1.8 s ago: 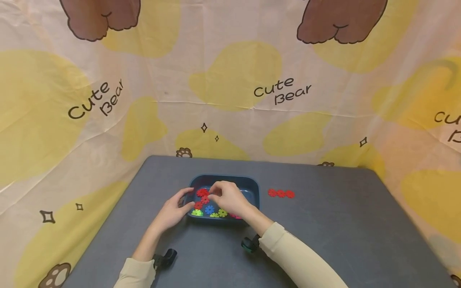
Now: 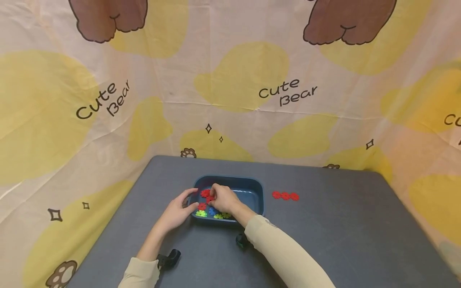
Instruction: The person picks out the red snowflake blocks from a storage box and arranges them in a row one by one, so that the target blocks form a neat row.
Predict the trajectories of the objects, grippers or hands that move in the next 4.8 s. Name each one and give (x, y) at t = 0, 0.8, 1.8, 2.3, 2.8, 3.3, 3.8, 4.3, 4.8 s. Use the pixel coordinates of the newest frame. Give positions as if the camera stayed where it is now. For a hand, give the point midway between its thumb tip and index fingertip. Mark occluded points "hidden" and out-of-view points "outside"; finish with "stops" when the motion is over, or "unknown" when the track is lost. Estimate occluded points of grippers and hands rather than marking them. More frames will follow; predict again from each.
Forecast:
red snowflake block: (211, 198) (218, 196) (245, 201) (268, 199) (289, 196) (302, 194) (304, 196) stops
right hand: (206, 201) (214, 198) (242, 204) (266, 202) (287, 199) (300, 195) (302, 196) (302, 197) (300, 189)

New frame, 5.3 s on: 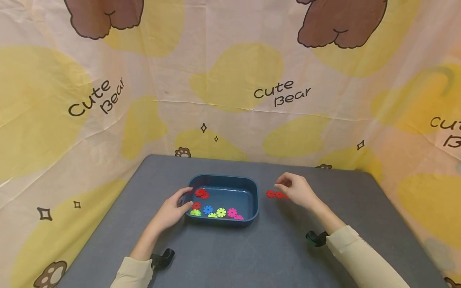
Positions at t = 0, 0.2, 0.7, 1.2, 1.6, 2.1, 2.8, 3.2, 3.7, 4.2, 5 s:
red snowflake block: (197, 206) (197, 206) (197, 206) (197, 206) (197, 206) (197, 206) (196, 206) (198, 206) (199, 205) (201, 203) (214, 196)
right hand: (274, 187) (265, 187) (240, 190) (218, 194) (205, 196) (196, 200) (191, 206) (193, 206) (195, 207) (197, 205) (209, 198)

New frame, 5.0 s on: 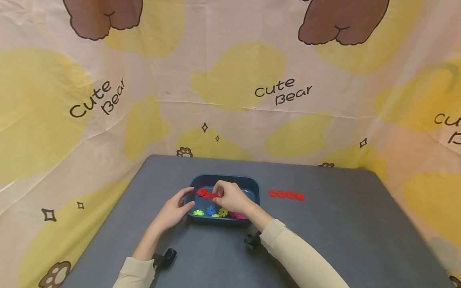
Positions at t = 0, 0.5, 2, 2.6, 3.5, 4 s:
red snowflake block: (215, 196) (232, 195) (310, 197) stops
right hand: (210, 198) (227, 196) (306, 198) (305, 197) (289, 187) (261, 185)

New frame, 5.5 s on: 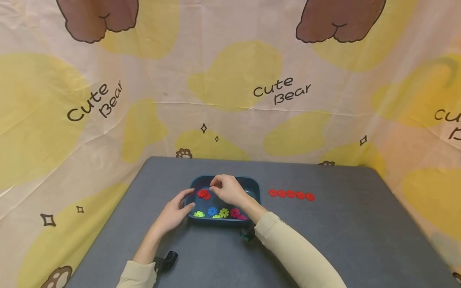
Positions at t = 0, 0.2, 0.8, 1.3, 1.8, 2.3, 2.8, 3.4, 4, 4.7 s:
red snowflake block: (204, 194) (204, 194) (202, 194) (202, 196) (204, 197) (209, 196) (218, 199) (233, 202) (269, 197) (302, 194)
right hand: (206, 189) (203, 189) (198, 193) (197, 198) (197, 201) (203, 202) (212, 203) (227, 205) (264, 198) (297, 196)

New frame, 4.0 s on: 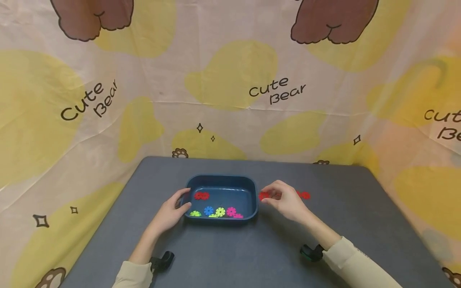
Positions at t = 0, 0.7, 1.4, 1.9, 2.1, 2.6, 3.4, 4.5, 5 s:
red snowflake block: (264, 196) (298, 193) (316, 192) (315, 195) stops
right hand: (259, 198) (292, 195) (310, 194) (311, 195) (312, 192) (302, 181) (257, 177) (208, 187) (200, 192)

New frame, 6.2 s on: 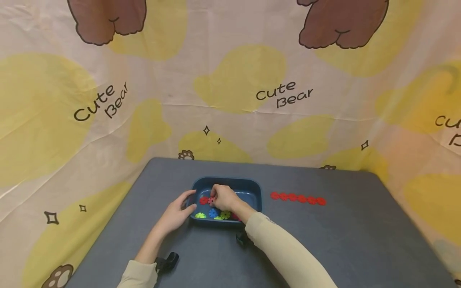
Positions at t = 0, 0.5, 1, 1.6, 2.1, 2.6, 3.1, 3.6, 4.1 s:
red snowflake block: (212, 200) (218, 198) (229, 202) (259, 202) (290, 203) (320, 198) (331, 198) (330, 202) (330, 203)
right hand: (208, 202) (213, 201) (225, 204) (255, 204) (287, 203) (316, 199) (327, 198) stops

